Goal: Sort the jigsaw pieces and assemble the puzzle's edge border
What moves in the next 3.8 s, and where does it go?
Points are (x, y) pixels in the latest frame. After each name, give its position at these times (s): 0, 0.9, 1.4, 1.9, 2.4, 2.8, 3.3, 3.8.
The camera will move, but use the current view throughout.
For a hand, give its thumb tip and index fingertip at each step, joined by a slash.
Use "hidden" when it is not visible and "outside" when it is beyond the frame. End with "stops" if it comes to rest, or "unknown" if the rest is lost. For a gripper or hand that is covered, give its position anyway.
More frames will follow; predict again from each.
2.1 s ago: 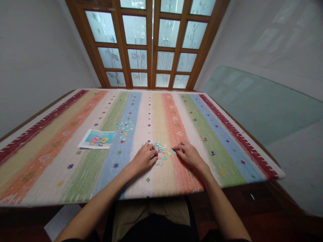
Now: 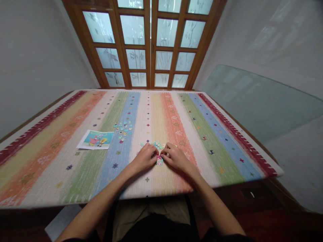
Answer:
left hand: (156, 156)/(157, 157) (156, 152)/(159, 151) (162, 154)/(163, 149) (159, 153)/(161, 149) (159, 151)/(161, 148) (159, 150)/(160, 151) (161, 146)/(162, 147) (166, 150)/(164, 145)
right hand: (162, 155)/(161, 156) (165, 152)/(163, 154) (168, 154)/(168, 153) (170, 151)/(167, 150) (168, 149)/(166, 148) (168, 148)/(166, 148) (170, 145)/(169, 148) (167, 144)/(166, 149)

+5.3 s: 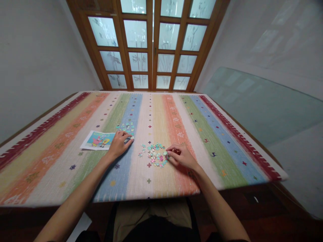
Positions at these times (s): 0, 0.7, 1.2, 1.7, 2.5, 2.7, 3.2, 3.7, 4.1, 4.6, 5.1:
light teal jigsaw piece: hidden hidden (164, 152) (163, 153) (120, 142) (120, 142) (121, 140) stops
left hand: (132, 139)/(132, 138) (142, 147)/(143, 144) (162, 157)/(164, 153) (164, 156)/(165, 153) (119, 144)/(120, 142) (121, 143)/(119, 143) (121, 143)/(120, 142) (148, 152)/(149, 151) (153, 154)/(153, 154) (152, 151)/(153, 154) (157, 150)/(158, 151)

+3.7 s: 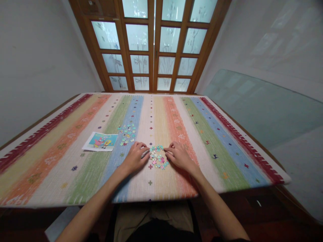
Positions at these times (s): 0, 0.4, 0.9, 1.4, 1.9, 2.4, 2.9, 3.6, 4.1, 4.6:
left hand: (149, 154)/(150, 152) (154, 155)/(154, 156) (153, 152)/(155, 156) (159, 152)/(159, 152) (150, 150)/(151, 150) (151, 151)/(152, 150) (151, 148)/(152, 150) (148, 146)/(149, 147) (150, 149)/(151, 151) (153, 148)/(154, 148)
right hand: (167, 153)/(164, 153) (169, 152)/(168, 153) (167, 152)/(163, 151) (168, 151)/(165, 151) (166, 152)/(161, 150) (164, 153)/(159, 150) (168, 153)/(164, 151) (167, 152)/(163, 153) (157, 156)/(155, 152) (161, 156)/(161, 154)

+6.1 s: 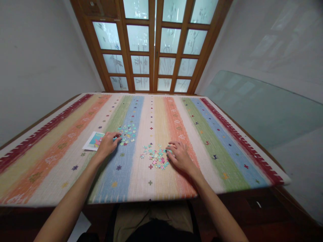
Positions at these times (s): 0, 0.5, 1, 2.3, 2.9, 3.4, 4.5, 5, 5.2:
teal jigsaw piece: hidden hidden hidden hidden hidden hidden (150, 153) (128, 126) (136, 131)
left hand: (120, 138)/(121, 138) (119, 138)/(121, 137) (116, 143)/(121, 143) (150, 162)/(153, 162) (149, 160)/(150, 160) (150, 156)/(151, 157) (149, 154)/(149, 157) (129, 127)/(129, 129) (134, 129)/(135, 131)
right hand: (169, 152)/(166, 151) (168, 152)/(166, 151) (168, 152)/(165, 152) (163, 159)/(158, 159) (161, 158)/(158, 160) (159, 158)/(158, 158) stops

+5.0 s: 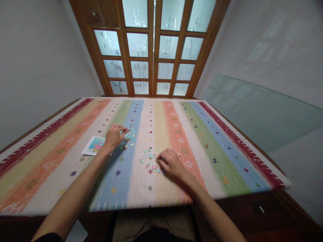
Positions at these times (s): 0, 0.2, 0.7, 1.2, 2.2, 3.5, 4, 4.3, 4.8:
teal jigsaw piece: (128, 130) (135, 135) (138, 135) stops
cream jigsaw piece: hidden hidden hidden (157, 160) (138, 141) stops
left hand: (129, 131)/(128, 133) (134, 133)/(134, 135) (137, 137)/(139, 139) (157, 163)/(158, 158) (137, 143)/(138, 145) (147, 160)/(154, 157) (149, 165)/(157, 160) (151, 171)/(160, 168) (148, 173)/(157, 170)
right hand: (159, 160)/(158, 162) (159, 160)/(158, 162) (160, 159)/(159, 162) (159, 158)/(161, 157) (170, 154)/(171, 155) (170, 160)/(163, 160) (172, 160)/(166, 159) (167, 163)/(161, 164) (170, 164)/(164, 165)

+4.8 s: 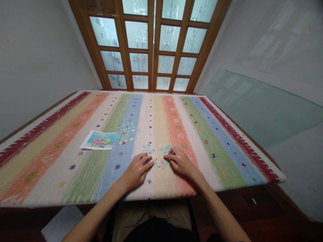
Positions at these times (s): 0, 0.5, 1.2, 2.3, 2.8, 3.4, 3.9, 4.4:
left hand: (148, 167)/(156, 164) (145, 168)/(152, 165) (145, 174)/(152, 170) stops
right hand: (170, 158)/(163, 159) (170, 160)/(162, 160) (173, 171)/(165, 170) (175, 161)/(172, 158) (174, 159)/(174, 161) (176, 155)/(175, 159) (174, 155)/(175, 159) (171, 145)/(171, 148)

